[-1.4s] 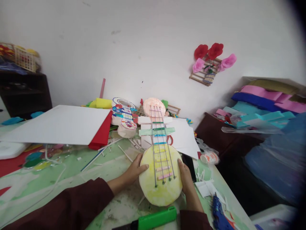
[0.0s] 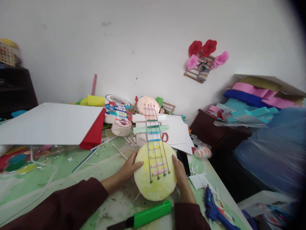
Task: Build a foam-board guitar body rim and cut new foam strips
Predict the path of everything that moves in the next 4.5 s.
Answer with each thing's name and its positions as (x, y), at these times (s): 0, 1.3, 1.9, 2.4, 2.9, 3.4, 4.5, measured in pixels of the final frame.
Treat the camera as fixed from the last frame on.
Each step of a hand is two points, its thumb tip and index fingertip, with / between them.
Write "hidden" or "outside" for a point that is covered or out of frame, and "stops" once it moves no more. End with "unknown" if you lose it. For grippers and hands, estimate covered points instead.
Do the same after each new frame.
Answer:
yellow painted guitar face with strings: (154, 150) (154, 150) (158, 145) (155, 146) (154, 150) (153, 149) (155, 141)
white foam guitar base with rim: (140, 133) (140, 137) (144, 150) (140, 142) (140, 139) (139, 139) (143, 128)
left hand: (144, 161)/(143, 152) (144, 159)/(143, 152) (145, 151)/(148, 148) (141, 152)/(142, 149) (143, 155)/(142, 153) (142, 154)/(141, 153) (143, 149)/(143, 145)

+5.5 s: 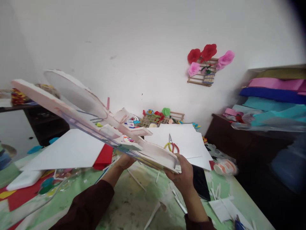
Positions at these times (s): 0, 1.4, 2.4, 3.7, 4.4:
yellow painted guitar face with strings: (112, 139) (153, 146) (150, 143) (186, 148) (190, 156)
white foam guitar base with rim: (117, 126) (144, 133) (149, 174) (142, 139) (144, 135)
left hand: (139, 149)/(142, 146) (143, 151)/(147, 152) (139, 149)/(145, 150) (136, 144)/(138, 142) (152, 155)/(150, 148)
right hand: (164, 166)/(171, 153) (176, 152)/(171, 149) (160, 174)/(170, 148) (203, 162)/(201, 162) (172, 155)/(173, 153)

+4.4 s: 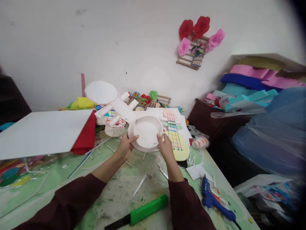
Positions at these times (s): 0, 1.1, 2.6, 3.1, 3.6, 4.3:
white foam guitar base with rim: (130, 118) (132, 115) (132, 148) (132, 152) (134, 152) (139, 162)
left hand: (139, 136)/(137, 130) (143, 138)/(139, 130) (137, 189)/(143, 185) (129, 159)/(132, 148) (136, 160)/(140, 146) (143, 166)/(144, 160)
right hand: (159, 135)/(160, 133) (161, 138)/(164, 134) (178, 138)/(174, 136) unknown

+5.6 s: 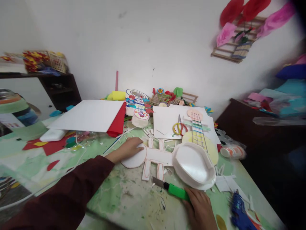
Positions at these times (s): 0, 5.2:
white foam guitar base with rim: (163, 157) (174, 141)
large white foam board: (91, 116) (115, 110)
left hand: (143, 148)/(143, 144) (96, 120)/(95, 117)
right hand: (185, 200)/(185, 189) (187, 155)/(181, 147)

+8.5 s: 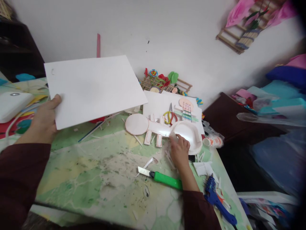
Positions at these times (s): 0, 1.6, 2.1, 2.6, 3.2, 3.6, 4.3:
large white foam board: hidden (96, 92) (96, 92) (96, 92) (118, 102) (139, 119) (143, 157)
right hand: (174, 146)/(170, 137) (174, 146)/(170, 140) (173, 146)/(170, 139) (173, 146)/(170, 140) (164, 158)/(163, 152) (167, 185)/(162, 177) (162, 187)/(160, 179)

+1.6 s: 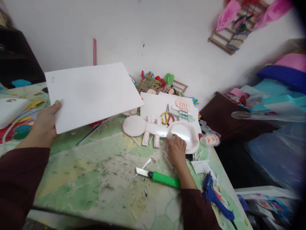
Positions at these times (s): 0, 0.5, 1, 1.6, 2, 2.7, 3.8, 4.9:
white foam guitar base with rim: (160, 131) (160, 131) (160, 131) (160, 131) (160, 131) (160, 131) (162, 118) (159, 125)
green utility knife: (159, 178) (159, 178) (159, 178) (159, 178) (159, 178) (158, 180) (156, 137) (155, 179)
large white foam board: (93, 96) (93, 96) (93, 96) (114, 105) (135, 120) (140, 158) (107, 100) (134, 161)
right hand: (171, 146)/(168, 140) (170, 146)/(167, 140) (170, 146)/(167, 140) (161, 158)/(160, 152) (165, 184)/(160, 177) (160, 186)/(158, 179) (156, 140)/(157, 139) (159, 184)/(154, 181)

